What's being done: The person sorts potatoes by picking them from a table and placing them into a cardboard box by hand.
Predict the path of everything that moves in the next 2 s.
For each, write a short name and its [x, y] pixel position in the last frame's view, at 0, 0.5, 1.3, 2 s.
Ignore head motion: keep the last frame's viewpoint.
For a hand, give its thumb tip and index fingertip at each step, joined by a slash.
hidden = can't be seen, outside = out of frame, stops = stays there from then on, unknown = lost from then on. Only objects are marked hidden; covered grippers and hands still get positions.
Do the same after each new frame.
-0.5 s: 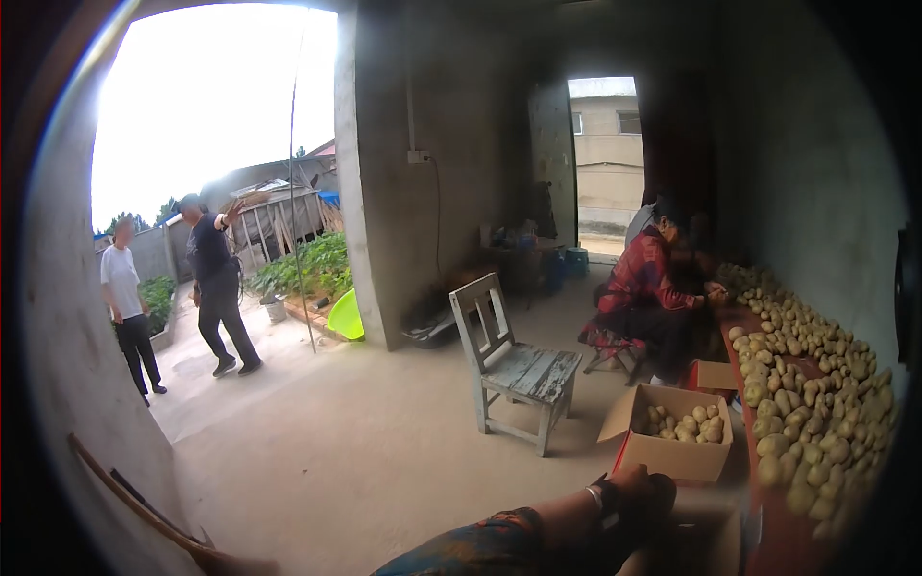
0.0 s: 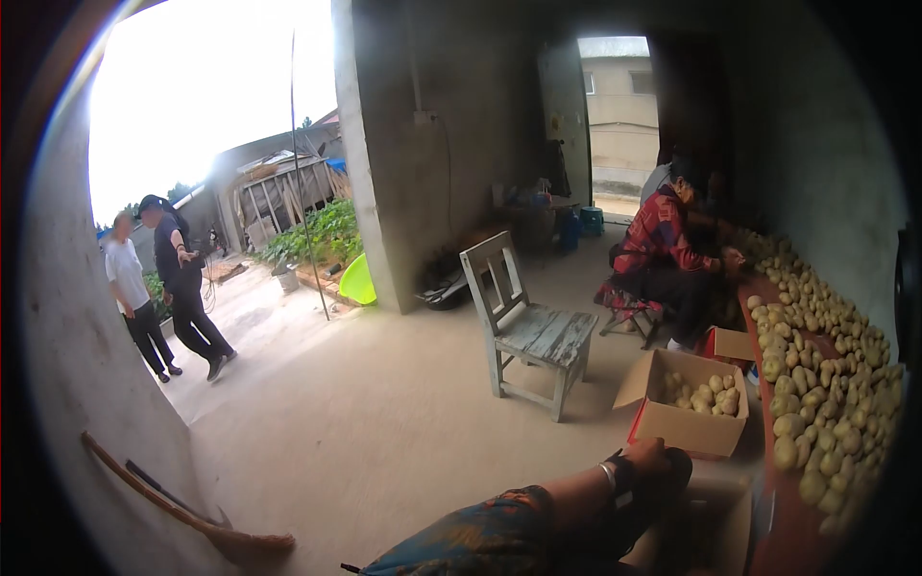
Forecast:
left hand: [665, 460]/[658, 453] [675, 457]/[670, 448] [795, 495]/[795, 494] [833, 472]/[837, 453]
right hand: outside outside/[688, 575] outside outside

